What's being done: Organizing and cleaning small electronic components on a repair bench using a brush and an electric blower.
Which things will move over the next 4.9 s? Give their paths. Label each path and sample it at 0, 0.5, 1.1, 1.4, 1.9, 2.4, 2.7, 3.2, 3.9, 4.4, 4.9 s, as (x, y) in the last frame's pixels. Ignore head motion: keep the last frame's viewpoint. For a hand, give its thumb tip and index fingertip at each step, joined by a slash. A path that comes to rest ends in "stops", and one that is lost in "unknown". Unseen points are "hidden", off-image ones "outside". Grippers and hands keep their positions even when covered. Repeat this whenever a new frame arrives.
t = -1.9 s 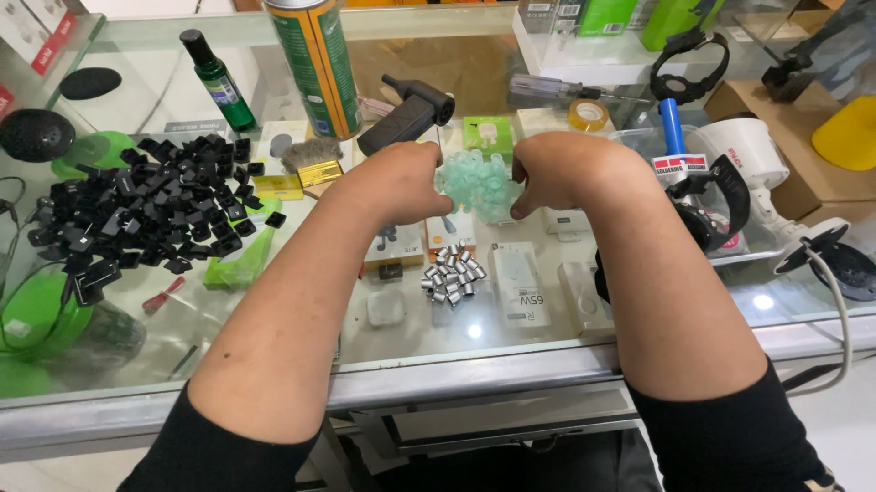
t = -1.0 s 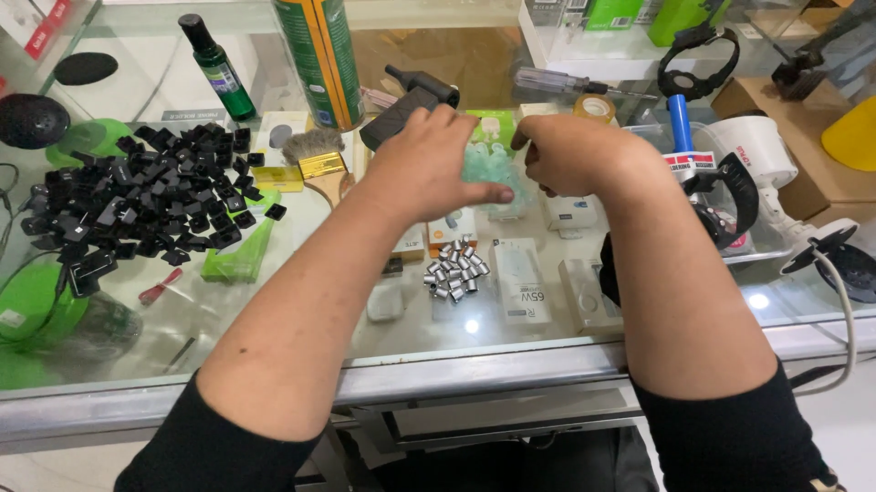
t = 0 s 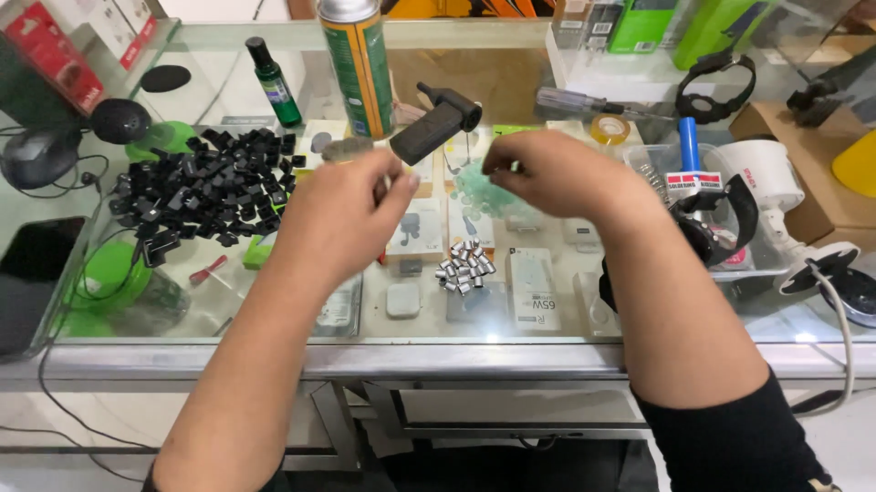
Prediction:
black electric air blower: (437, 123) (437, 123) (437, 123) (448, 115) (464, 93) (355, 253) (397, 271) (381, 285) (423, 291) (440, 296) (433, 297)
small silver metal part: hidden hidden hidden hidden hidden (497, 284) (500, 254) (505, 248) (507, 243) (501, 249) (503, 252)
left hand: (407, 183)/(401, 193) (333, 296)/(332, 303) (311, 231)/(313, 236) (427, 126)/(435, 123) (468, 128)/(439, 102) (351, 288)/(388, 251) (426, 315)/(432, 314) (347, 292)/(417, 290) (401, 306)/(445, 309) (458, 328)/(460, 335) (445, 317)/(452, 338)
right hand: (498, 177)/(489, 175) (434, 298)/(414, 267) (473, 291)/(469, 291) (474, 289)/(463, 283) (512, 284)/(485, 264) (478, 289)/(474, 286) (505, 254)/(502, 240) (503, 255)/(504, 240) (511, 254)/(508, 233) (509, 255)/(501, 230) (512, 257)/(498, 237)

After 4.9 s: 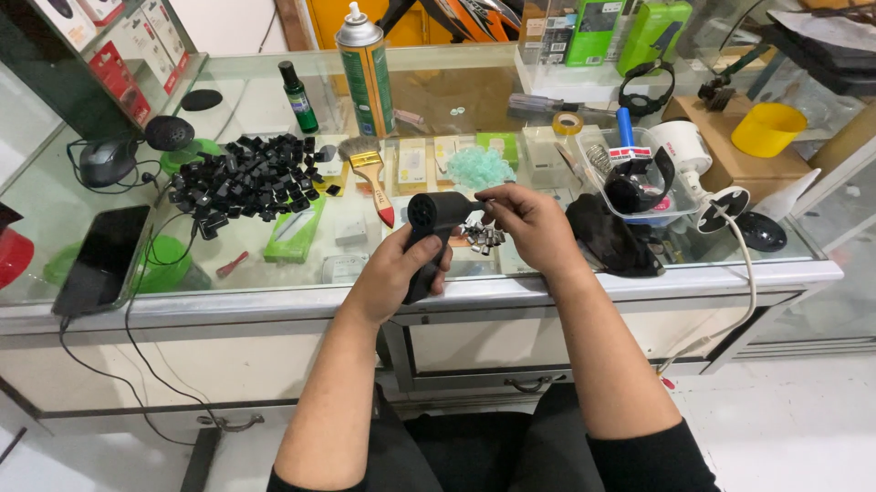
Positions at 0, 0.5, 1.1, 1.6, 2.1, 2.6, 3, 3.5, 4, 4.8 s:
black electric air blower: (433, 230) (431, 230) (432, 231) (434, 234) (433, 229) (401, 214) (330, 212) (352, 204) (392, 231) (391, 207)
small silver metal part: (483, 205) (478, 206) (482, 206) (486, 209) (483, 205) (457, 185) (342, 148) (382, 141) hidden hidden
left hand: (442, 232)/(448, 253) (441, 233)/(447, 253) (444, 237)/(449, 256) (445, 240)/(448, 256) (442, 240)/(445, 254) (424, 226)/(426, 236) (356, 206)/(353, 208) (377, 209)/(383, 211) (396, 235)/(425, 258) (394, 226)/(409, 206)
right hand: (490, 208)/(479, 194) (484, 213)/(476, 196) (491, 204)/(478, 195) (487, 220)/(489, 203) (492, 204)/(480, 195) (456, 187)/(448, 176) (356, 178)/(348, 176) (393, 144)/(382, 147) (497, 198)/(485, 196) (520, 225)/(510, 208)

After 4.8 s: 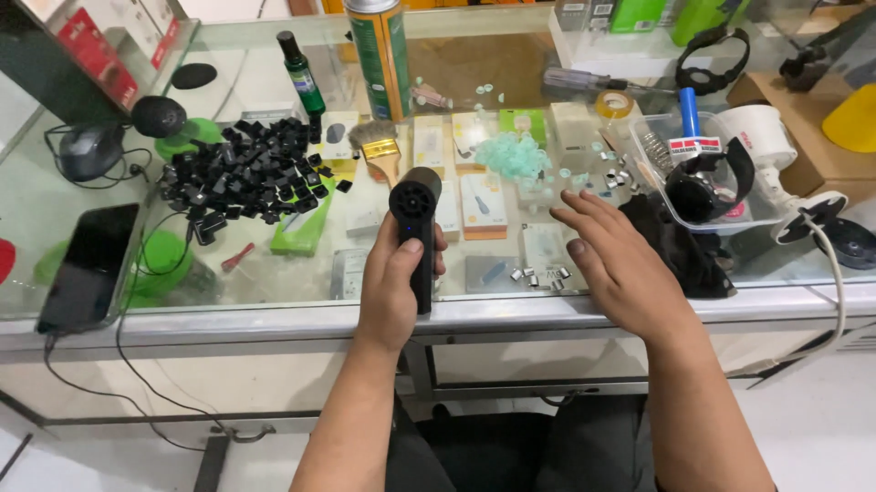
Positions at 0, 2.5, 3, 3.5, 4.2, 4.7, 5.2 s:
black electric air blower: (416, 223) (501, 475) (403, 404) (543, 128) (612, 89) (607, 102) (598, 108)
black cloth: (684, 253) (684, 253) (670, 240) (659, 240) (657, 247) (656, 252) (670, 250)
left hand: (418, 240)/(435, 213) outside/(499, 425) (433, 435)/(413, 357) (545, 154)/(534, 119) (611, 106)/(592, 99) (628, 105)/(592, 93) (381, 277)/(391, 254)
right hand: (568, 238)/(552, 213) (636, 379)/(600, 368) (694, 273)/(718, 275) (692, 258)/(710, 256) (692, 260)/(702, 251) (698, 263)/(706, 251) (703, 292)/(705, 277)

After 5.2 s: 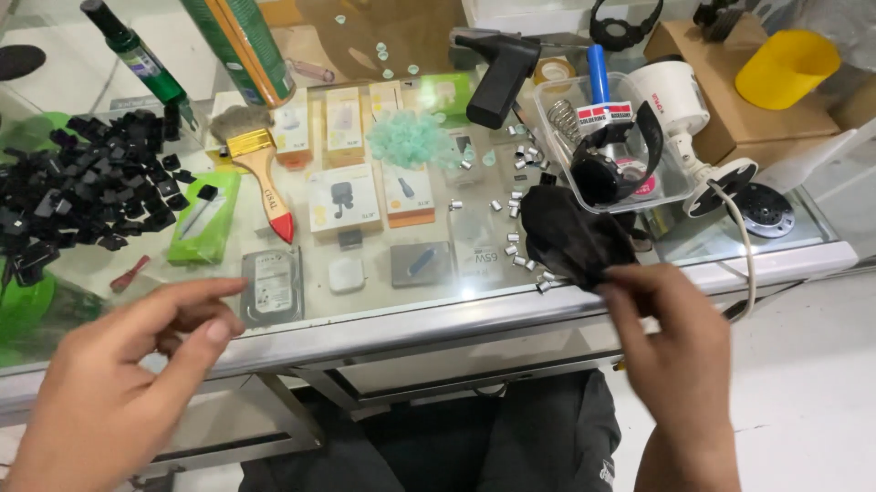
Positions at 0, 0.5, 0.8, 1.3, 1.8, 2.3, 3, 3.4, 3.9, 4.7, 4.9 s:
black cloth: (575, 236) (576, 230) (576, 230) (576, 230) (576, 230) (576, 230) (576, 230) (576, 230) (576, 230) (560, 226) (577, 220)
left hand: (219, 317)/(238, 283) (193, 308)/(201, 283) (192, 307)/(203, 286) (185, 307)/(199, 285) (186, 310)/(200, 285) (186, 310)/(202, 286) (188, 311)/(202, 285) (186, 308)/(202, 285) (179, 308)/(194, 288) (186, 307)/(200, 286) (186, 311)/(199, 286)
right hand: (603, 287)/(605, 270) (500, 242)/(473, 222) (519, 136)/(504, 132) (555, 124)/(531, 134) (558, 110)/(548, 130) (563, 123)/(551, 144) (546, 143)/(550, 150) (546, 136)/(529, 124) (560, 103)/(545, 94) (542, 221)/(537, 191) (582, 226)/(563, 209)

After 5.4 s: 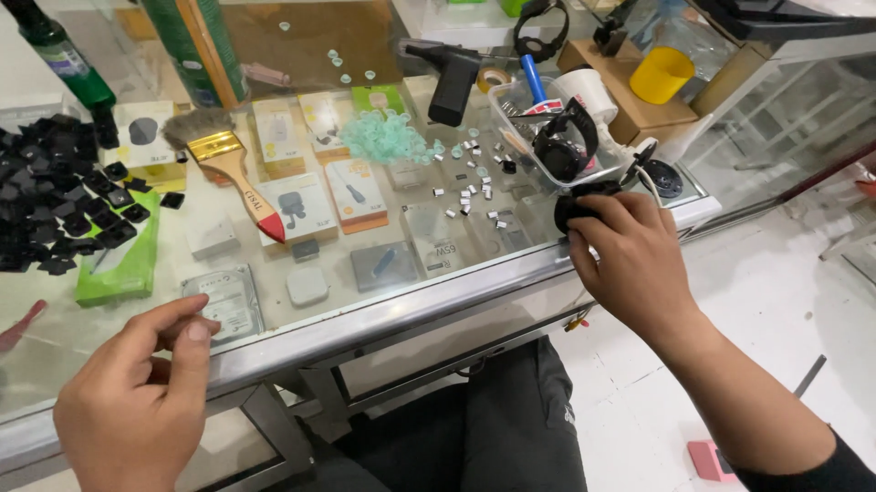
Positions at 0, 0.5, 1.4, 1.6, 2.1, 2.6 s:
wooden paintbrush with red tip: (227, 164) (227, 164) (204, 94) outside (294, 59) (275, 71)
black cloth: (582, 208) (612, 211) (612, 211) (612, 211) (612, 211) hidden
small black keycap: (508, 167) (486, 162) (438, 151) (376, 59) (390, 86) (403, 111)
left hand: (194, 322)/(197, 301) (195, 323)/(206, 298) (199, 102)/(207, 75) (195, 31)/outside (274, 34)/(298, 36) (255, 49)/(280, 60)
right hand: (575, 233)/(569, 224) (541, 192)/(526, 196) (444, 166)/(440, 145) (382, 69)/(362, 45) (370, 94)/(371, 69) (391, 81)/(388, 100)

